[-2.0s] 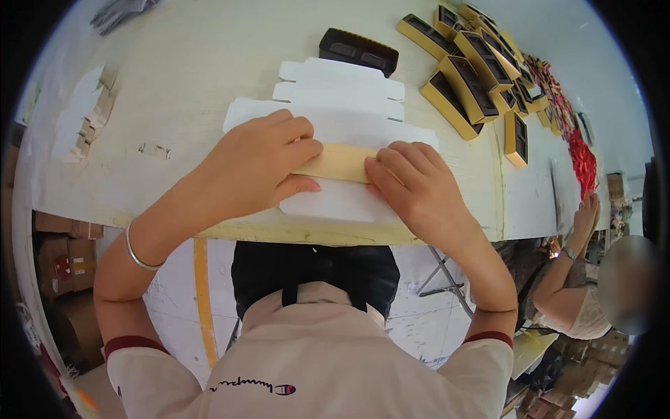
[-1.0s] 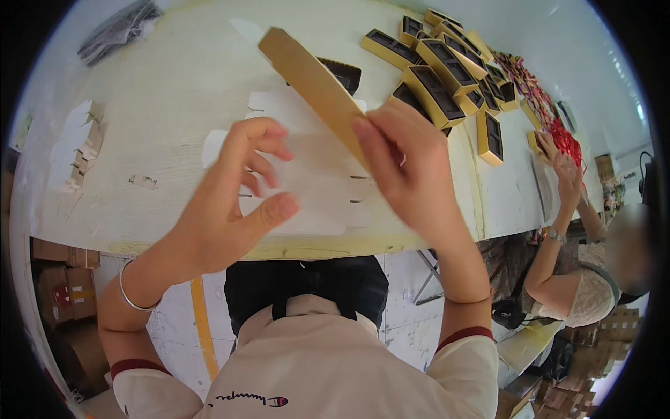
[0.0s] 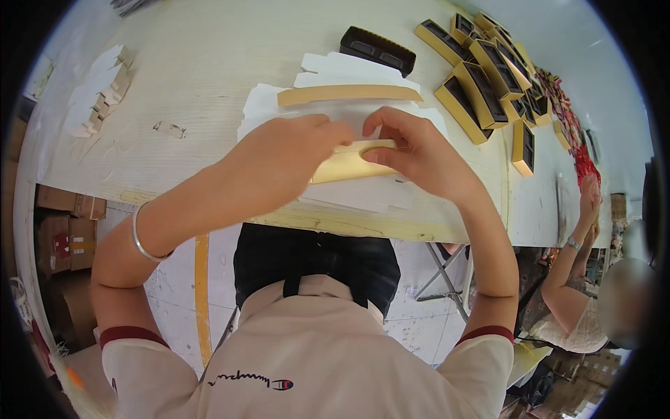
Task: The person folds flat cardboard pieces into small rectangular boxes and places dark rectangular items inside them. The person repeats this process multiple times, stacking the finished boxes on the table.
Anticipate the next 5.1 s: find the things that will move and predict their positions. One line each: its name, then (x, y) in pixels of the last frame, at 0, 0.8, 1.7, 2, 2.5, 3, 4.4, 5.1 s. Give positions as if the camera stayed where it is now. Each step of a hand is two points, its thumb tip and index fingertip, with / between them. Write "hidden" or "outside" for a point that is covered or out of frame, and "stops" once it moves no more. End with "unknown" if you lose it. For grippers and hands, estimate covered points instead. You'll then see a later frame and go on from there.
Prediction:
gold and white cardboard box: (345, 131) (349, 115) (339, 158) (354, 148) (363, 132) (365, 136) (374, 156) (358, 155)
left hand: (332, 168)/(337, 148) (324, 137)/(323, 129) (314, 140)/(342, 115) (300, 199)/(327, 174) (346, 191)/(341, 172) (365, 182)/(357, 175) (332, 203)/(345, 175) (351, 209)/(355, 191)
right hand: (368, 160)/(372, 147) (374, 135)/(371, 128) (368, 194)/(370, 178) (371, 202)/(379, 188) (357, 203)/(354, 180) (374, 192)/(385, 173) (381, 233)/(380, 201) (375, 203)/(383, 198)

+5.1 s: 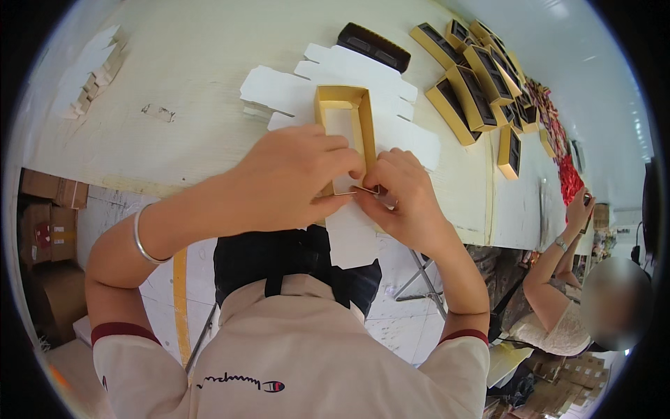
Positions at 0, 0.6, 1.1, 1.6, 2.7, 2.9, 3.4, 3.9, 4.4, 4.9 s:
gold and white cardboard box: (345, 147) (353, 145) (356, 128) (352, 126) (360, 139) (357, 135) (365, 126) (355, 131) (379, 166) (365, 168)
dark brown plastic tray: (374, 47) (374, 47) (374, 47) (374, 47) (374, 47) (374, 47) (369, 51) (449, 39) (380, 145) (363, 151)
left hand: (336, 201)/(342, 183) (339, 201)/(344, 190) (329, 207)/(333, 186) (297, 202)/(301, 194) (328, 183)/(338, 132) (315, 181)/(322, 121) (315, 181)/(327, 108) (309, 176)/(329, 99) (319, 175)/(359, 116) (321, 177)/(359, 112)
right hand: (360, 196)/(369, 191) (366, 223)/(364, 194) (357, 207)/(352, 182) (323, 222)/(330, 209) (384, 136)/(355, 98) (379, 125)/(360, 82) (392, 73)/(397, 66) (492, 37)/(468, 33) (431, 111)/(426, 114) (402, 196)/(395, 162)

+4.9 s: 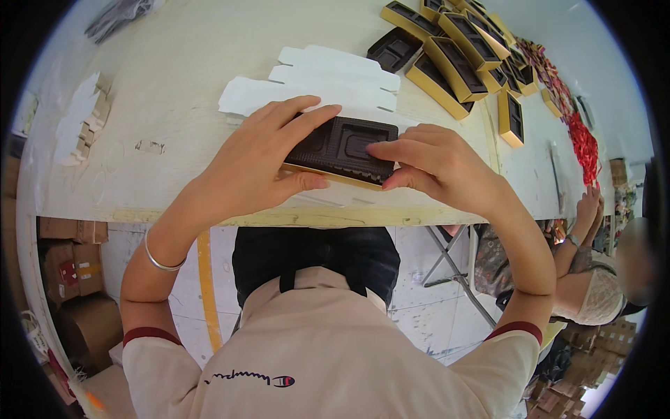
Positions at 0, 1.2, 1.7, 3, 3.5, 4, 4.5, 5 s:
gold and white cardboard box: (335, 168) (331, 162) (445, 98) (514, 61) stops
gold and white cardboard box: (325, 89) (325, 89) (325, 89) (318, 134) (319, 134) (329, 106) (314, 118) (327, 126)
dark brown plastic tray: (340, 149) (332, 154) (442, 81) hidden hidden hidden hidden hidden
left hand: (308, 181)/(331, 109) (345, 220)/(354, 128) (284, 191)/(285, 122) (314, 137)/(318, 135) (307, 179)/(302, 168) (306, 136)/(303, 102) (279, 85)/(287, 76) (311, 169)/(316, 139)
right hand: (390, 188)/(376, 153) (347, 228)/(356, 159) (465, 138)/(473, 101) (378, 162)/(359, 135) (372, 160)/(360, 145) (374, 104)/(373, 103) (384, 204)/(380, 159) (355, 153)/(357, 146)

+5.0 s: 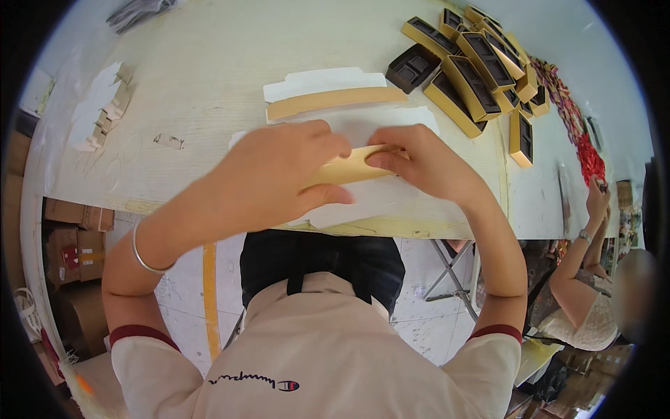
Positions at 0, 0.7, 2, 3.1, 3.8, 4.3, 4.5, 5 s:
gold and white cardboard box: (345, 136) (338, 131) (352, 153) (355, 153) (359, 143) (365, 104) (342, 142) (346, 154)
left hand: (330, 177)/(337, 148) (312, 179)/(328, 165) (309, 226)/(328, 201) (349, 195)/(343, 190) (350, 202)/(349, 193) (306, 145)/(328, 121) (328, 193)/(348, 165) (327, 199)/(325, 185)
right hand: (372, 164)/(374, 158) (379, 173)/(370, 156) (368, 200)/(385, 191) (370, 231)/(369, 205) (370, 207)/(368, 189) (403, 158)/(413, 153) (371, 203)/(370, 183) (369, 195)/(374, 186)

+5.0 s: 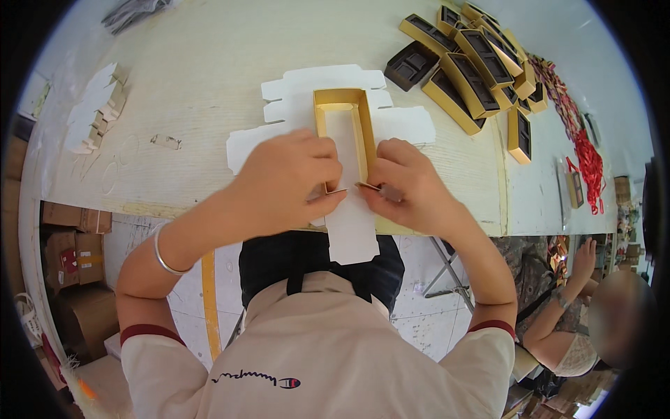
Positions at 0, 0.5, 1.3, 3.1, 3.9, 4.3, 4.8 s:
gold and white cardboard box: (345, 152) (338, 150) (347, 146) (343, 153) (343, 170) (342, 164) (346, 164)
dark brown plastic tray: (410, 65) (410, 65) (410, 65) (409, 108) (361, 144) (370, 154) (349, 158)
left hand: (327, 197)/(325, 183) (336, 200)/(329, 194) (336, 200)/(335, 194) (316, 186)/(327, 109) (303, 178)/(328, 114) (304, 180)/(338, 111) (349, 205)/(366, 126)
right hand: (369, 192)/(375, 184) (375, 229)/(363, 201) (357, 203)/(358, 193) (488, 72)/(462, 76) (416, 177)/(405, 141) (420, 192)/(410, 150) (400, 185)/(385, 162)

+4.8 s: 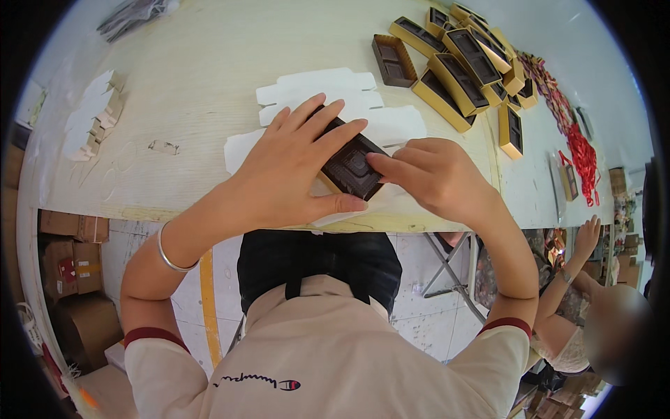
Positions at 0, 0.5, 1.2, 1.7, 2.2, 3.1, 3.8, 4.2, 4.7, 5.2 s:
gold and white cardboard box: (340, 162) (338, 162) (529, 44) (494, 49) hidden hidden hidden hidden hidden hidden
gold and white cardboard box: (345, 105) (345, 105) (340, 139) (330, 143) (328, 145) (337, 126) (331, 145) (326, 124) (317, 119) (325, 133)
dark brown plastic tray: (343, 157) (338, 156) (529, 41) (495, 46) hidden hidden hidden hidden hidden hidden
left hand: (345, 204)/(359, 127) (334, 212)/(363, 135) (331, 235)/(345, 168) (308, 209)/(321, 168) (309, 148)/(311, 138) (320, 131)/(315, 109) (323, 114)/(315, 97) (321, 173)/(323, 149) (303, 171)/(305, 158) (301, 158)/(304, 153)
right hand: (394, 183)/(379, 160) (356, 236)/(372, 170) (528, 67)/(539, 46) (372, 212)/(372, 174) (367, 169)/(366, 151) (361, 132)/(371, 133) (404, 182)/(397, 162) (359, 151)/(356, 141) (356, 156)/(345, 140) (359, 152)/(347, 144)

